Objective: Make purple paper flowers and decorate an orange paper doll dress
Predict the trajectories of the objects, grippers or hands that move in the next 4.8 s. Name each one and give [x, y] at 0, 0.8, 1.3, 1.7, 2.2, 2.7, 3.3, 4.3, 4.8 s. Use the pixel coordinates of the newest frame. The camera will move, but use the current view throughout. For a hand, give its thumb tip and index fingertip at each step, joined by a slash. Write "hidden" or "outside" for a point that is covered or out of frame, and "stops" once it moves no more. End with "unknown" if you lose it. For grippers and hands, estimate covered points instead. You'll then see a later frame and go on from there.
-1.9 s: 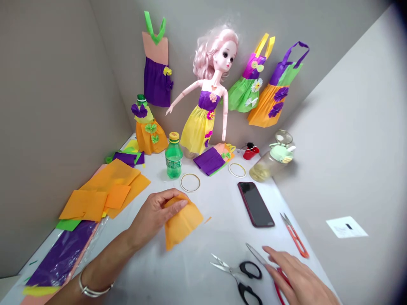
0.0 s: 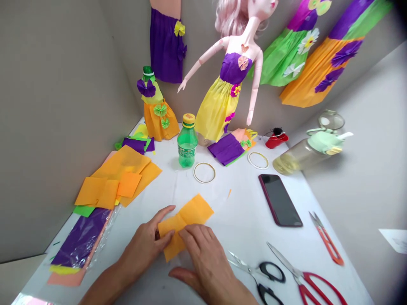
orange crepe paper strip: [185, 222] [194, 223] [191, 221] [191, 225] [190, 230] [190, 224] [189, 222] stops
left hand: [174, 230]/[174, 208] [195, 235]/[208, 213] [191, 200]/[199, 192] [189, 192]/[192, 194] [189, 207]/[193, 208] [181, 249]/[184, 252] [181, 234]/[182, 225] [182, 245]/[191, 239] [185, 270]/[196, 247]
right hand: [172, 263]/[178, 236] [186, 274]/[180, 275] [193, 258]/[187, 254] [193, 268]/[187, 268] [193, 268]/[187, 271] [194, 267]/[189, 260] [198, 246]/[198, 234] [199, 235]/[195, 241] [201, 237]/[198, 246]

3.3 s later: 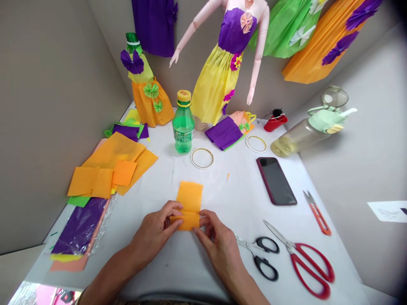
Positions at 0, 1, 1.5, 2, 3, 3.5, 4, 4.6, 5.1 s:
orange crepe paper strip: [188, 207] [189, 206] [190, 205] [190, 205] [191, 208] [190, 206] [189, 213] [191, 216] [192, 216]
left hand: [180, 218]/[182, 210] [182, 228]/[191, 222] [186, 249]/[197, 228] [187, 253]/[198, 227] [188, 253]/[201, 230] [184, 233]/[202, 225] [182, 200]/[189, 191] [184, 207]/[190, 212] [186, 210]/[188, 214]
right hand: [198, 228]/[198, 217] [199, 218]/[195, 223] [200, 220]/[198, 228] [200, 221]/[199, 228] [211, 201]/[211, 208] [204, 188]/[201, 189] [201, 199]/[194, 199] [205, 212]/[204, 216] [208, 210]/[205, 213]

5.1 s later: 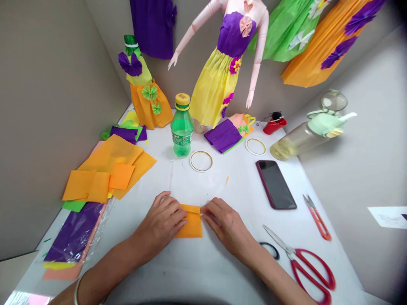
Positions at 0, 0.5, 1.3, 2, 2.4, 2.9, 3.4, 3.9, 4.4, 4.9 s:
orange crepe paper strip: [190, 221] [190, 225] [203, 201] [203, 208] [203, 213] [206, 215] [208, 217] [207, 216] [206, 218] [206, 220]
left hand: [184, 215]/[186, 219] [187, 210]/[195, 205] [202, 194]/[195, 192] [207, 202]/[198, 196] [199, 191]/[195, 199] [193, 188]/[192, 200] [197, 192]/[190, 200] [198, 193]/[192, 199] [196, 191]/[192, 201] [201, 205]/[199, 198]
right hand: [207, 215]/[204, 218] [202, 214]/[198, 215] [216, 192]/[216, 186] [205, 196]/[206, 204] [205, 197]/[207, 205] [207, 195]/[209, 203] [204, 200]/[205, 204] [206, 196]/[208, 205] [204, 198]/[208, 208] [201, 200]/[203, 209]

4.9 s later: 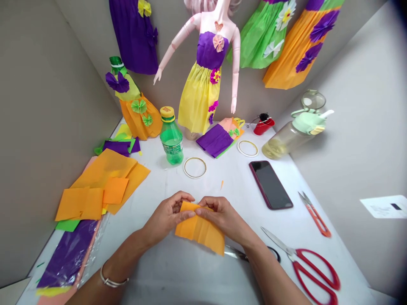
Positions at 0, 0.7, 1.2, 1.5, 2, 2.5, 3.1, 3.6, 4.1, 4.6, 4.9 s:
orange crepe paper strip: [200, 229] [196, 217] [192, 216] [189, 216] stops
left hand: [195, 213]/[193, 206] [182, 205]/[182, 200] [188, 217]/[185, 210] [188, 218]/[184, 211] [183, 214]/[184, 207] [183, 218]/[181, 214] [183, 219]/[181, 215] [183, 220]/[180, 215] [184, 220]/[180, 215] [184, 218]/[180, 215] [183, 217]/[181, 216]
right hand: [194, 208]/[198, 217] [213, 207]/[209, 201] [205, 205]/[201, 212] [200, 206]/[193, 210] [193, 203]/[191, 209] [192, 206]/[190, 208] [192, 203]/[194, 208] [193, 201]/[194, 201] [201, 216]/[198, 220] [197, 230]/[197, 236] [196, 233]/[198, 234]

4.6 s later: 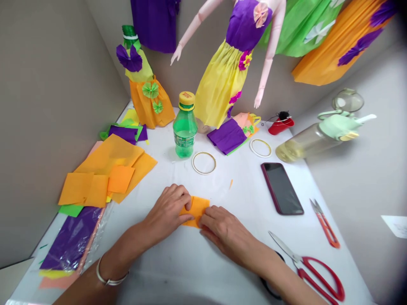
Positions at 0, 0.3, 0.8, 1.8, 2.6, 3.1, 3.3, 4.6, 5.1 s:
left hand: [190, 215]/[187, 211] [190, 213]/[188, 212] [186, 213]/[187, 213] [182, 212]/[187, 212] [182, 220]/[185, 222] [182, 219]/[185, 226] [183, 223]/[186, 225] [184, 218]/[187, 224] [183, 219]/[188, 223]
right hand: [203, 228]/[204, 234] [202, 231]/[204, 232] [201, 230]/[197, 231] [198, 221]/[195, 228] [198, 222]/[198, 229] [197, 222]/[197, 230] [198, 222]/[198, 229] [199, 221]/[200, 226] [200, 219]/[200, 226]

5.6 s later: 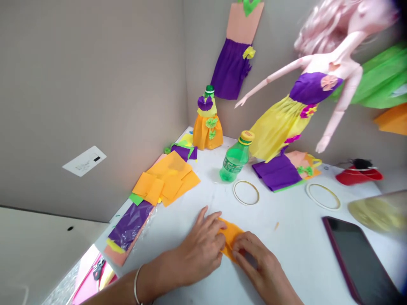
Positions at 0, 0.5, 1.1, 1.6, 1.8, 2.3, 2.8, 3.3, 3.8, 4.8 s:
left hand: [220, 249]/[225, 248] [220, 246]/[225, 249] [210, 243]/[219, 248] [218, 244]/[220, 250] [222, 245]/[225, 250] [220, 242]/[223, 251] [221, 246]/[224, 251] [216, 239]/[219, 248] [214, 241]/[220, 246] [221, 244]/[219, 246]

